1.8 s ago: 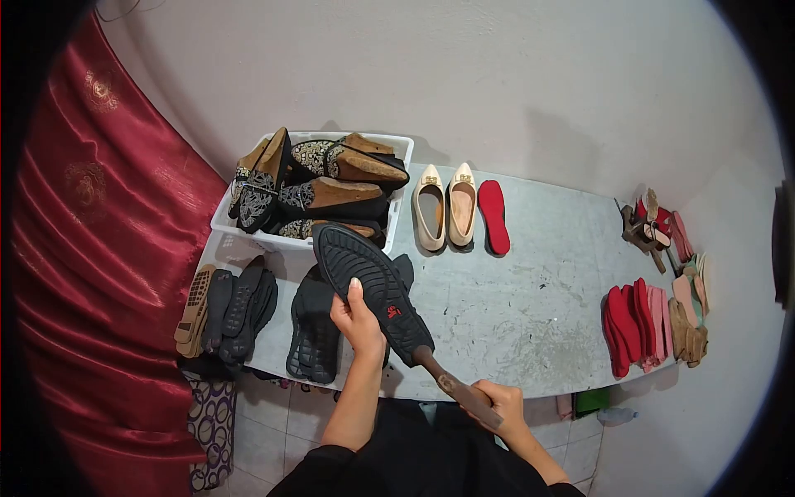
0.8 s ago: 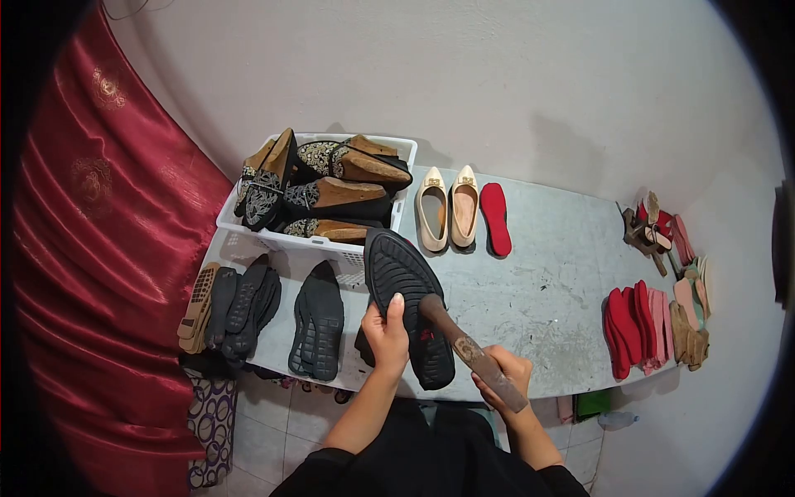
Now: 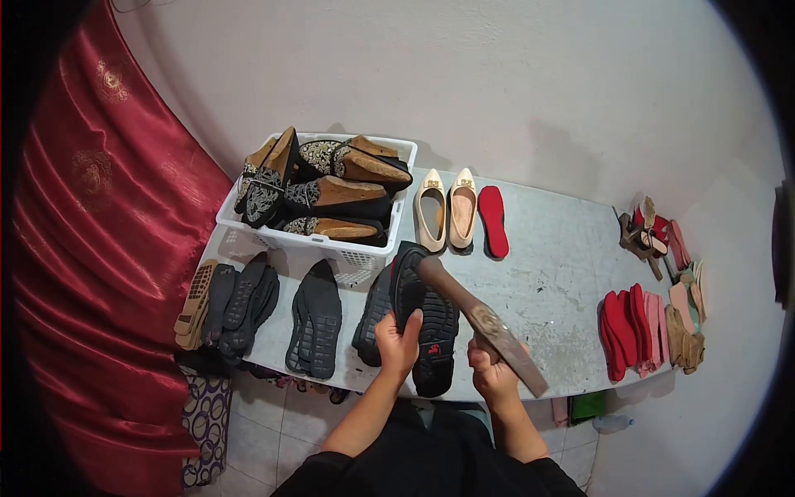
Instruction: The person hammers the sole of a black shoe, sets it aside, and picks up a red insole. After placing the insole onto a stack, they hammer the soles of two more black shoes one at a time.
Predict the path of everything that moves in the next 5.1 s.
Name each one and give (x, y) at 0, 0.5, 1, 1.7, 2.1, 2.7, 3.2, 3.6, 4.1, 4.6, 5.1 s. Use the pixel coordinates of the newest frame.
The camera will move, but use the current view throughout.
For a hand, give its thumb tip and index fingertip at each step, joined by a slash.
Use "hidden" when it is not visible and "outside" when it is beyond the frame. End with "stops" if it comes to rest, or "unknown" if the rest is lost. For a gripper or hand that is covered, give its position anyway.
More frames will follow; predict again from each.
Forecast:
wooden-handled hammer: (487, 328) (481, 378) (473, 400) (494, 350) (478, 361) stops
black sole with attached red insole: (430, 321) (416, 314) (402, 309) (395, 311) (404, 315) (421, 316) (405, 308) (405, 301) (454, 306) (506, 313) (533, 307)
left hand: (417, 310)/(420, 308) (397, 299)/(403, 293) (376, 291)/(385, 285) (366, 291)/(374, 287) (378, 294)/(385, 290) (395, 295)/(403, 292) (367, 290)/(378, 287) (367, 283)/(346, 280) (418, 289)/(401, 268) (448, 292)/(452, 277) (496, 275)/(496, 265)
right hand: (460, 350)/(469, 343) (467, 389)/(476, 383) (464, 410)/(471, 401) (489, 359)/(505, 358) (476, 368)/(491, 362) (465, 368)/(483, 341) (446, 357)/(427, 346) (447, 348)/(431, 337) (486, 355)/(474, 344) (524, 363)/(523, 347) (543, 345)/(548, 335)

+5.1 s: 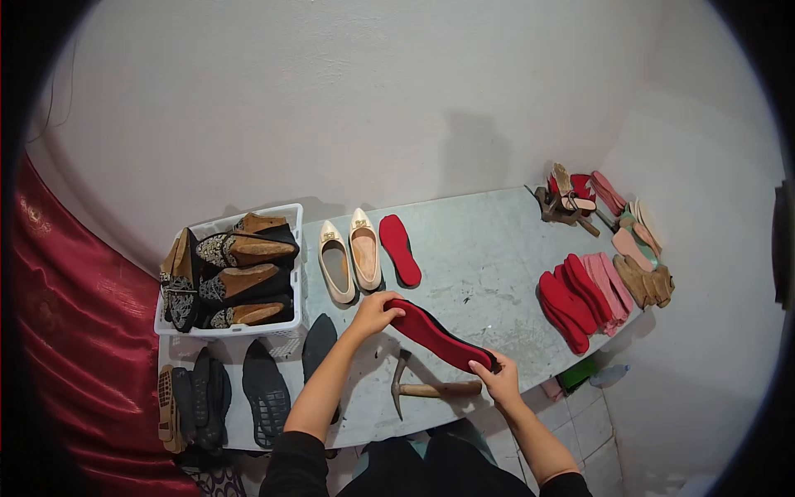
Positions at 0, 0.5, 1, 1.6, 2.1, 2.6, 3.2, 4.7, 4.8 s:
black sole with attached red insole: (439, 339) (451, 295) (436, 277) (401, 252) (402, 252) (405, 253) (400, 247) stops
left hand: (403, 312)/(401, 302) (439, 266)/(437, 255) (429, 252)/(427, 241) (395, 220)/(400, 203) (397, 223)/(402, 207) (397, 222)/(401, 204) (428, 302)/(424, 293) (564, 350)/(558, 340) (557, 352)/(551, 344)
right hand: (470, 364)/(473, 352) (477, 314)/(474, 313) (460, 295)/(456, 296) (415, 270)/(413, 271) (413, 269)/(423, 264) (414, 268)/(423, 255) (504, 353)/(514, 341) (592, 302)/(602, 288) (591, 302)/(601, 288)

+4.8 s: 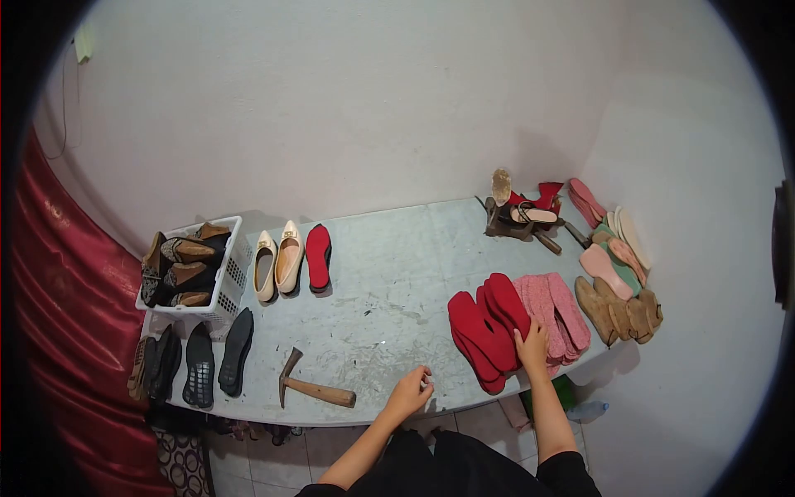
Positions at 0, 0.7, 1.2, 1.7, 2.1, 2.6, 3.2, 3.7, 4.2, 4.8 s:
red insole: (509, 307) (484, 301) (344, 317) (292, 341) (271, 348) (267, 361) (267, 365) (272, 367) stops
black pointed rubber sole: (236, 353) (236, 353) (236, 353) (246, 346) (252, 350) (247, 352) (238, 351) (269, 359) (270, 361) (250, 358)
left hand: (432, 385)/(428, 374) (407, 391)/(402, 380) (306, 389)/(303, 382) (236, 372)/(228, 363) (239, 372)/(224, 356) (237, 377)/(222, 357) (226, 371)/(222, 351) (261, 386)/(261, 370) (267, 381)/(253, 360) (249, 371)/(233, 346)
right hand: (514, 333)/(532, 318) (488, 337)/(506, 310) (361, 354)/(366, 321) (285, 354)/(292, 343) (279, 351)/(264, 353) (269, 358)/(263, 362) (269, 363)/(262, 367) (274, 364)/(269, 366) stops

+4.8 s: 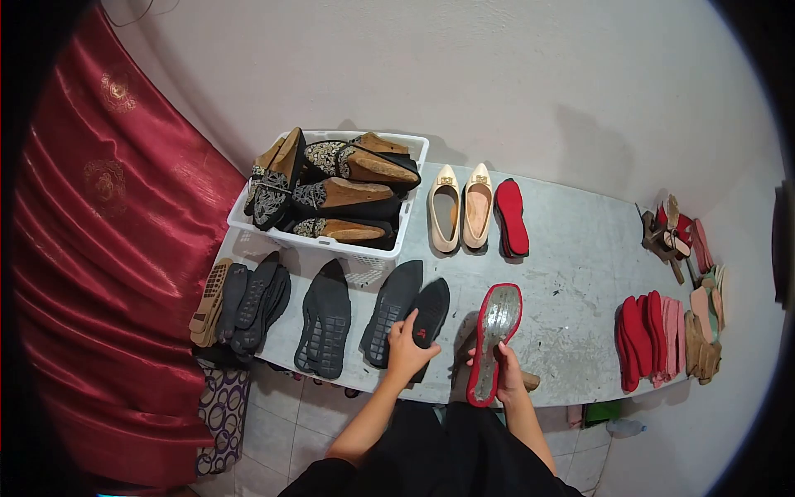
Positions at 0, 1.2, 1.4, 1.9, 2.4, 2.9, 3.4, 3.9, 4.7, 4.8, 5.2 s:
red insole: (492, 344) (488, 347) (490, 347) (478, 337) (508, 305) (510, 295) (493, 282) (530, 302) (549, 304) (539, 301) (491, 317)
black pointed rubber sole: (426, 326) (390, 314) stops
black pointed rubber sole: (325, 318) (324, 313) (324, 313) (432, 328) (477, 321) (482, 324) (489, 327) (519, 317) (536, 331) (533, 330) (503, 343)
left hand: (434, 346)/(414, 310) (347, 336)/(328, 317) (338, 331)/(322, 317) (423, 336)/(429, 324) (465, 327)/(456, 304) (468, 331)/(456, 304) (475, 339)/(465, 308) (498, 374)/(472, 332) (506, 385)/(491, 349) (504, 385)/(491, 352) (485, 355)/(489, 338)
right hand: (503, 343)/(480, 341) (497, 347)/(477, 346) (498, 346)/(480, 345) (495, 331)/(465, 331) (503, 324)/(474, 317) (506, 326)/(475, 317) (507, 328)/(477, 321) (541, 312)/(498, 316) (550, 322)/(520, 322) (542, 327)/(519, 324) (505, 348)/(500, 333)

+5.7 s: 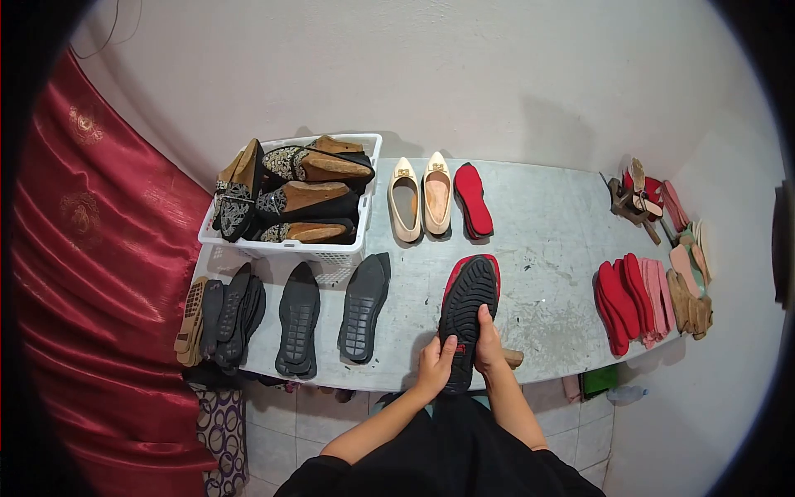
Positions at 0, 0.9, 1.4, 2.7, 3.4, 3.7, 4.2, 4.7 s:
wooden-handled hammer: (509, 357) (509, 357) (509, 357) (463, 346) (462, 309) (444, 316) (455, 326) (467, 327)
red insole: (448, 293) (415, 298) (414, 303) (392, 292) (400, 291) (392, 287) (383, 289) (390, 286)
black pointed rubber sole: (465, 323) (436, 329) (435, 335) (416, 320) (424, 323) (419, 319) stops
left hand: (451, 337)/(454, 337) (430, 316)/(432, 315) (431, 319)/(433, 323) (403, 310)/(410, 312) (417, 315)/(407, 313) (410, 308)/(402, 307) (400, 314)/(391, 312) (406, 315)/(397, 314)
right hand: (484, 304)/(459, 304) (435, 318)/(431, 307) (443, 308)/(439, 303) (464, 355)/(475, 343) (456, 329)/(466, 313) (436, 333)/(455, 320) (445, 337)/(462, 325) (451, 338)/(469, 326)

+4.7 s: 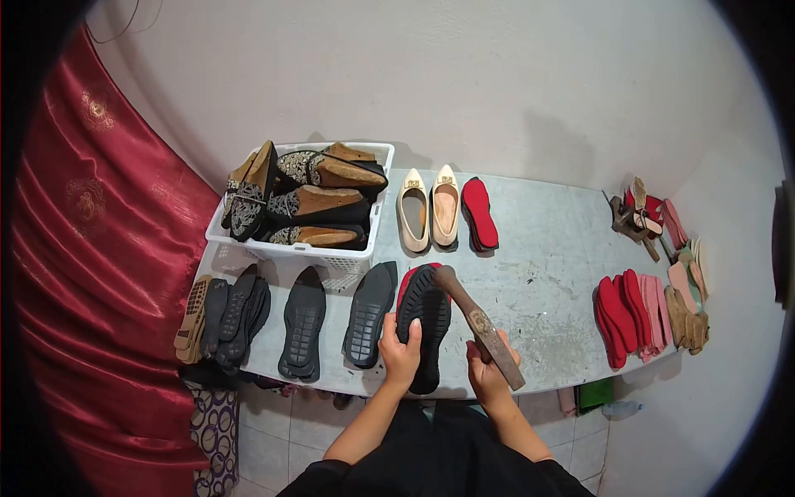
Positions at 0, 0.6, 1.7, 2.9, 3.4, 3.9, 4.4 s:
wooden-handled hammer: (482, 331) (452, 344) (465, 324) hidden (463, 342) (451, 334) (470, 313)
left hand: (417, 320)/(407, 320) (414, 316)/(408, 317) (412, 309)/(404, 310) (408, 312)/(403, 310) (403, 311)/(398, 310) (415, 318)/(405, 313) (426, 316)/(415, 316)
right hand: (461, 344)/(479, 333) (448, 352)/(464, 343) (458, 344)/(475, 335) unknown

